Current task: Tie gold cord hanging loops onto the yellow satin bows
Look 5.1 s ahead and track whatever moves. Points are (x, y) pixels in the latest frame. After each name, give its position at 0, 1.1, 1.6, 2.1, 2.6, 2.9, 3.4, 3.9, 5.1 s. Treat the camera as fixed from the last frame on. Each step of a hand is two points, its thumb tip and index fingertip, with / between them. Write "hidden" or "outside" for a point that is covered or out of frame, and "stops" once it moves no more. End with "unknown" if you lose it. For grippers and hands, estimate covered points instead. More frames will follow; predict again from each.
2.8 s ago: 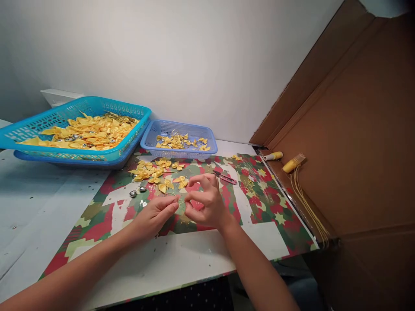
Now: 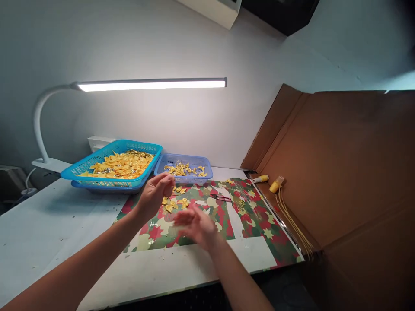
yellow satin bow: (184, 203) (184, 203) (184, 203) (184, 203) (183, 212) (182, 211) (183, 208) stops
left hand: (174, 180)/(169, 192) (169, 208)/(170, 205) (173, 206)/(171, 201) (174, 209)/(172, 202) (182, 216)/(180, 212) (182, 214)/(181, 211) (180, 212)/(180, 211) (180, 213)/(179, 212) (182, 207)/(183, 207)
right hand: (194, 199)/(184, 212) (223, 189)/(224, 192) (197, 205)/(197, 207) (192, 211)/(190, 214) (192, 205)/(191, 211) (182, 212)/(183, 216) (193, 207)/(192, 213) (185, 217)/(191, 216) (183, 211)/(187, 215)

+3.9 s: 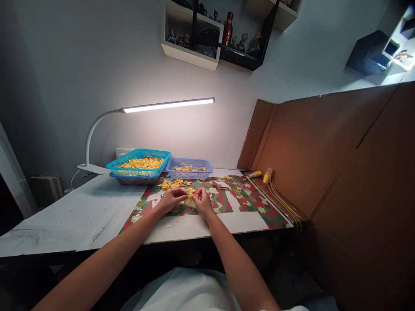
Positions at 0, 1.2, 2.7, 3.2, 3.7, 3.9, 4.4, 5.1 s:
yellow satin bow: (191, 194) (191, 192) (194, 201) (194, 201) (194, 201) (194, 201) (193, 201) (196, 202)

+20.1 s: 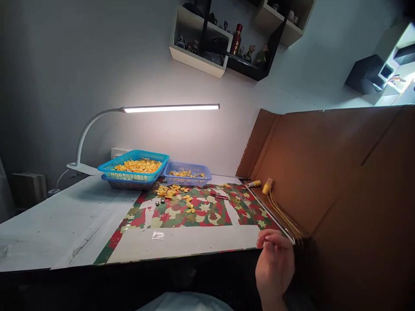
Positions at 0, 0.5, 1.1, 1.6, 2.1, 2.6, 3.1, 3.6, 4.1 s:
right hand: (267, 240)/(266, 243) (199, 211)/(199, 210) (210, 196)/(208, 198) (193, 191)/(192, 201) (197, 184)/(200, 190) (206, 193)/(209, 197) (200, 201)/(199, 196) (191, 198)/(189, 201) (221, 184)/(218, 183)

